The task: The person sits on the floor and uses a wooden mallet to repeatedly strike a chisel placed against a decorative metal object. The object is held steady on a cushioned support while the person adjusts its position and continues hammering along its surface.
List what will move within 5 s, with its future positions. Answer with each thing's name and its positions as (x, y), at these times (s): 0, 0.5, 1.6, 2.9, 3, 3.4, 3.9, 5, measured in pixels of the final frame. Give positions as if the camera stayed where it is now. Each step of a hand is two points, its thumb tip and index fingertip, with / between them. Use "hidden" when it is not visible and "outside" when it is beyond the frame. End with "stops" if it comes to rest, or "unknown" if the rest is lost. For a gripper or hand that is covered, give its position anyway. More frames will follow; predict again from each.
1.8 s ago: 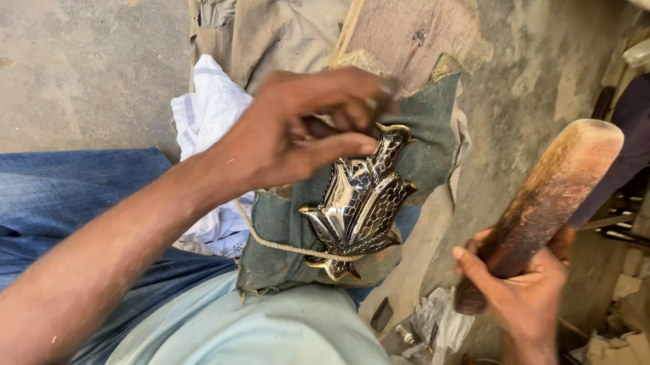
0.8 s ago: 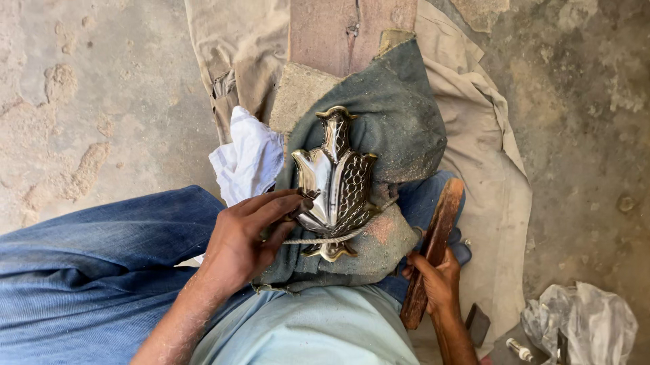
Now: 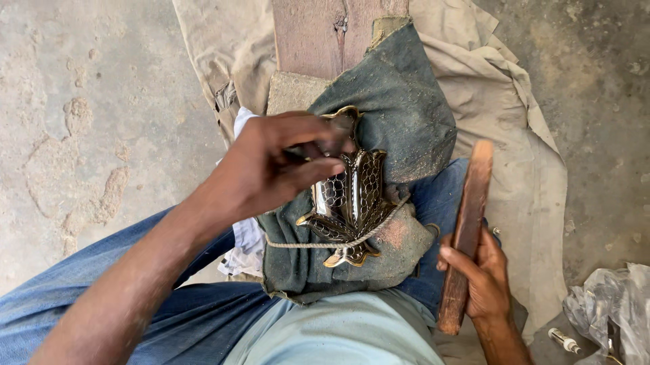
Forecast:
flat wooden mallet: (466, 237) (480, 262) (518, 294) (495, 233) (534, 244) (498, 218) (520, 296) (400, 57)
small metal chisel: (338, 140) (397, 179) (396, 184) (384, 175) (386, 173) (376, 167) (282, 128) (302, 162)
left hand: (338, 173)/(343, 157) (375, 190)/(424, 172) (375, 187)/(423, 182) (369, 183)/(398, 168) (367, 184)/(401, 160) (359, 181)/(396, 149) (294, 157)/(290, 114) (319, 183)/(298, 147)
right hand: (444, 251)/(457, 221) (419, 276)/(433, 263) (427, 272)/(437, 273) (441, 251)/(454, 246) (439, 248)/(453, 245) (453, 243)/(467, 235) (456, 266)/(484, 258) (441, 109)/(437, 68)

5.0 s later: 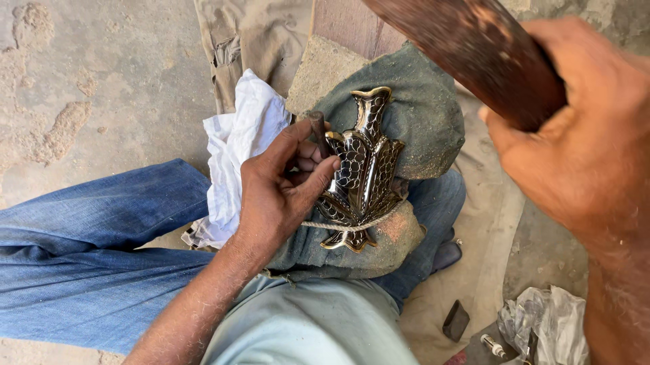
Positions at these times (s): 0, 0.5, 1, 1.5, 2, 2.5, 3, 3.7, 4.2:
flat wooden mallet: (472, 46) (493, 53) (545, 63) (536, 108) (633, 147) (404, 59) (388, 91) (507, 67) (487, 60)
small metal chisel: (321, 138) (331, 142) (322, 137) (350, 151) (331, 141) (320, 144) (328, 146) (343, 139) (333, 147)
left hand: (335, 164)/(320, 121) (342, 168)/(329, 130) (337, 163)/(318, 123) (352, 174)/(348, 136) (342, 168)/(328, 136) (339, 164)/(320, 143) (347, 165)/(327, 142) (348, 169)/(339, 134) (349, 171)/(330, 151)
right hand: (498, 111)/(511, 65) (513, 133)/(487, 87) (514, 123)/(540, 71) (508, 189)/(511, 149) (553, 186)/(584, 148) (506, 113)/(500, 51) (519, 137)/(502, 76) (525, 144)/(512, 95) (490, 143)/(510, 101)

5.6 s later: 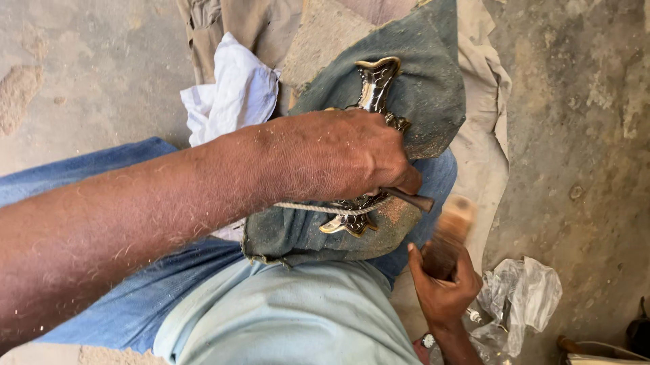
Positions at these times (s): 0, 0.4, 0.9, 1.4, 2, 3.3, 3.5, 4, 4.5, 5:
flat wooden mallet: (447, 241) (465, 272) (539, 137) (462, 142) (406, 102) (522, 190) (540, 237) (475, 271) (507, 248) (538, 235)
small metal chisel: (404, 197) (438, 194) (354, 131) (342, 146) (318, 141) (409, 168) (413, 186) (410, 215) (415, 154) (385, 151)
left hand: (387, 180)/(413, 191) (372, 179)/(422, 181) (353, 162)/(350, 115) (349, 165)/(335, 133) (342, 156)/(314, 147) (382, 186)/(419, 155) (388, 174)/(432, 174) (391, 196)/(408, 207) (381, 170)/(416, 150) (369, 177)/(389, 133)
right hand: (418, 251)/(435, 251) (410, 249)/(426, 247) (489, 211)/(526, 178) (516, 159)/(507, 103) (503, 132)/(498, 57) (476, 231)/(503, 211) (454, 239)/(472, 232) (433, 239)/(452, 239) (429, 238)/(445, 234) (457, 256)/(486, 228)

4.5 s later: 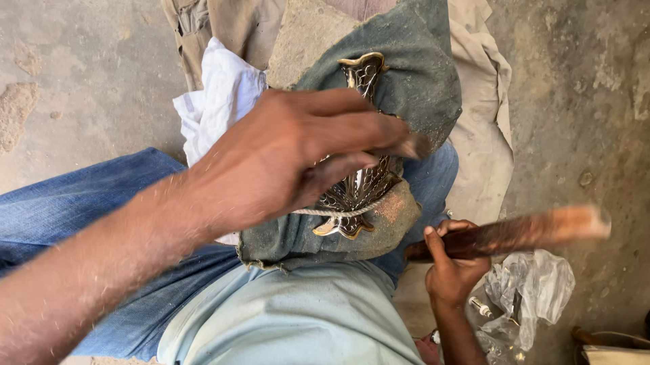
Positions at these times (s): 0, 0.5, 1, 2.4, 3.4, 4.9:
flat wooden mallet: (508, 235) (537, 222) (470, 153) (513, 156) (486, 242) (285, 37)
small metal chisel: (401, 149) (374, 147) (389, 155) (397, 159) (403, 97) (308, 134)
left hand: (368, 167)/(402, 146) (360, 174)/(377, 128) (365, 174)/(389, 136) (378, 178)/(405, 141) (361, 151)/(393, 105) (334, 151)/(314, 148)
right hand: (429, 229)/(445, 224) (456, 247)/(484, 217) (467, 220)/(491, 200) (494, 220)/(515, 213) (425, 243)/(438, 239) (448, 92)/(416, 2)

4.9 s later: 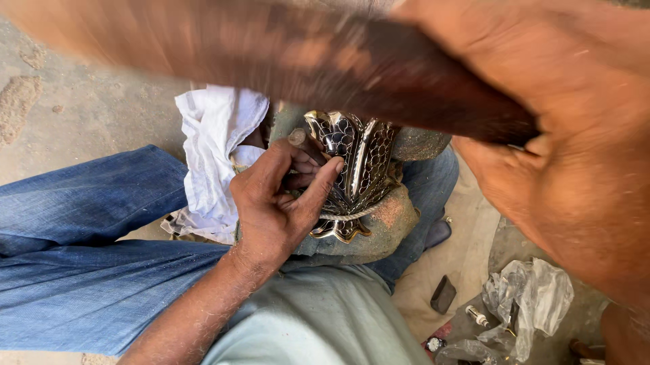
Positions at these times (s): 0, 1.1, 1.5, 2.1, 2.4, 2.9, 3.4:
flat wooden mallet: (284, 61) (402, 77) (466, 85) (377, 124) (315, 99) (480, 121) (479, 199)
small metal chisel: (310, 148) (340, 150) (349, 148) (313, 156) (315, 159) (364, 146) (406, 179)
left hand: (336, 166)/(316, 163) (354, 177)/(338, 154) (355, 180)/(341, 159) (340, 168)/(316, 154) (344, 168)/(324, 156) (360, 175)/(358, 136) (383, 193)/(426, 170)
right hand: (457, 119)/(425, 29) (496, 128)/(494, 63) (537, 182)/(527, 117) (494, 162)/(494, 84) (470, 150)/(459, 62) (520, 164)/(525, 117) (480, 238)/(508, 213)

